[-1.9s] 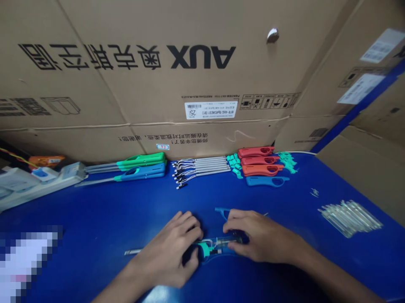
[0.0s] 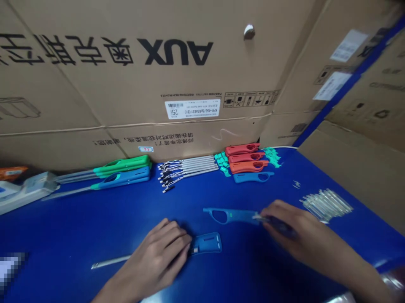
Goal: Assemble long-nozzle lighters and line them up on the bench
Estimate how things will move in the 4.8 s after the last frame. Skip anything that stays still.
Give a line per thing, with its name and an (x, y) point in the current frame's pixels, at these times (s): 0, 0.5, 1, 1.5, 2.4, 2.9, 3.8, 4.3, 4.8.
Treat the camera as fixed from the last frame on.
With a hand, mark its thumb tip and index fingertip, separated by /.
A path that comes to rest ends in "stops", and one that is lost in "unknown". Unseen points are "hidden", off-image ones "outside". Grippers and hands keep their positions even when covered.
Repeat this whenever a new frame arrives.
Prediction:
blue lighter casing half (inner side up): (197, 244) (200, 240) (196, 240) (199, 242) (199, 245) (205, 235) (207, 233) (201, 235) (198, 225)
clear lighter gas tank: (261, 218) (307, 211) hidden hidden hidden hidden hidden hidden hidden
green plastic trigger: hidden hidden (183, 246) (195, 240) (190, 240) (228, 188) (279, 164) hidden hidden
metal nozzle tube with wires: (120, 260) (117, 264) (148, 253) (170, 245) (166, 245) (163, 246) (168, 238) (166, 236) (155, 231)
small screwdriver with purple-red handle: (283, 227) (326, 222) (316, 222) (232, 220) (234, 221) (255, 197) (293, 167) (221, 233) (221, 232)
left hand: (186, 244)/(195, 243) (184, 243)/(195, 239) (180, 256)/(182, 239) (172, 246)/(179, 244) (176, 237)/(181, 244) (178, 243)/(185, 219) (169, 240)/(171, 244) (166, 237)/(170, 241) (160, 231)/(163, 233)
right hand: (269, 220)/(263, 219) (306, 213)/(306, 216) (291, 214)/(293, 213) (207, 243)/(207, 244) (207, 243)/(202, 243) (241, 192)/(237, 196) (279, 172)/(278, 173) (212, 241)/(207, 236) (209, 238)/(204, 229)

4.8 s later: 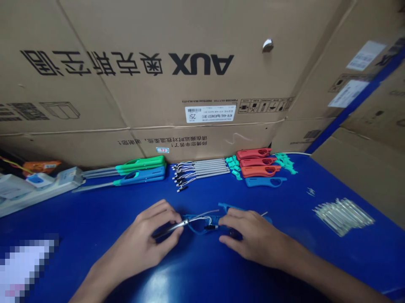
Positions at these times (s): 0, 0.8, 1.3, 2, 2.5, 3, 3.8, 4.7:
blue lighter casing half (inner side up): (212, 225) (207, 232) (207, 232) (212, 234) stops
metal nozzle tube with wires: (175, 226) (178, 237) (176, 230) (190, 203) (209, 188) (208, 184) (205, 182) (209, 176)
small screwdriver with purple-red handle: (235, 233) (253, 223) (252, 225) (245, 202) (255, 189) (249, 185) (246, 183) (239, 185)
left hand: (179, 226)/(181, 229) (185, 233)/(187, 236) (181, 227)/(184, 229) (183, 205)/(181, 201) (182, 205)/(178, 197) (181, 209)/(184, 200) (181, 208)/(183, 198) (182, 215)/(185, 207)
right hand: (224, 238)/(218, 229) (216, 235)/(214, 234) (216, 235)/(217, 234) (204, 207)/(200, 197) (220, 188)/(218, 190) (218, 184)/(217, 187) (216, 182)/(214, 183) (233, 189)/(231, 187)

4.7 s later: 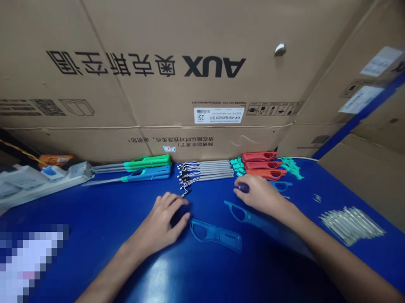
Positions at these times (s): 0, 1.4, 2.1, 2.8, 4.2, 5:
blue lighter casing half (inner side up): (216, 234) (218, 243) (216, 240) (217, 242) (193, 214) (235, 254)
blue lighter casing cover: (250, 217) (218, 236) (216, 234) (217, 236) (196, 210) (246, 258)
small screwdriver with purple-red handle: (244, 188) (238, 232) (234, 231) (269, 222) (236, 246) (236, 246)
left hand: (186, 214)/(190, 206) (190, 231)/(195, 229) (190, 232)/(197, 228) (191, 233)/(197, 229) (159, 201)/(154, 214) (221, 205)/(223, 206)
right hand: (237, 191)/(236, 189) (234, 250)/(227, 236) (231, 247)/(223, 235) (234, 248)/(226, 237) (229, 242)/(217, 237) (254, 237)/(249, 242)

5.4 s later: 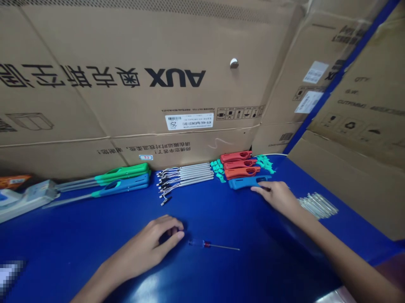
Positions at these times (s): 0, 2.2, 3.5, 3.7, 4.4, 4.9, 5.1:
small screwdriver with purple-red handle: (208, 244) (204, 249) (219, 229) (219, 231) (220, 237) (220, 248) (218, 250)
blue long-nozzle lighter: (115, 189) (113, 188) (184, 247) stops
left hand: (183, 232)/(186, 232) (109, 183)/(111, 187) (184, 252)/(188, 245) stops
right hand: (252, 188)/(255, 192) (211, 258)/(214, 257) (217, 219)/(212, 191) (217, 221)/(209, 194) (218, 223)/(213, 201) (213, 225)/(212, 214) (219, 225)/(208, 211)

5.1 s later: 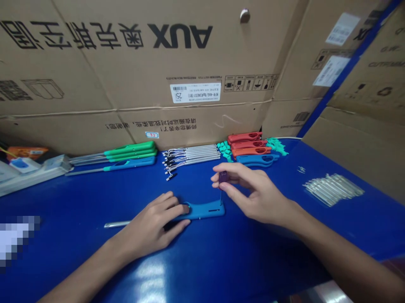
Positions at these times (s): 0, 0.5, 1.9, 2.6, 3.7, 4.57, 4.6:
blue long-nozzle lighter: (187, 212) (186, 211) (178, 218) (176, 218) stops
left hand: (186, 220)/(191, 216) (189, 221)/(191, 215) (226, 212)/(226, 203) (226, 212)/(223, 204) stops
right hand: (224, 186)/(212, 169) (224, 193)/(212, 178) (222, 186)/(212, 172) (222, 191)/(211, 178) (226, 192)/(216, 171) (226, 189)/(214, 176) (225, 189)/(213, 177)

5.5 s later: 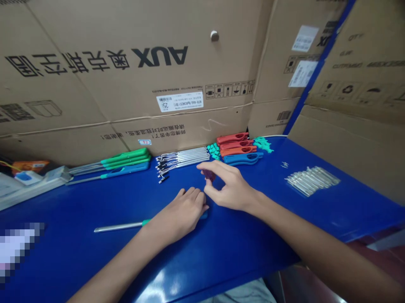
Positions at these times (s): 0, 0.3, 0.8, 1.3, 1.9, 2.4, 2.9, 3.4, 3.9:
small screwdriver with purple-red handle: (209, 177) (213, 181) (212, 184) (212, 187) (212, 185) (212, 186) (211, 190) stops
blue long-nozzle lighter: (153, 221) (152, 222) (149, 231) stops
left hand: (206, 206)/(207, 203) (205, 207)/(204, 204) (207, 212)/(204, 209) (208, 207)/(204, 207) (203, 213)/(204, 218) (203, 212)/(200, 218) (206, 211)/(201, 213) (208, 206)/(201, 212) (209, 206)/(202, 210)
right hand: (211, 180)/(196, 171) (212, 184)/(197, 173) (211, 188)/(198, 180) (212, 190)/(199, 183) (213, 190)/(201, 184) (213, 191)/(201, 185) (213, 194)/(200, 188) stops

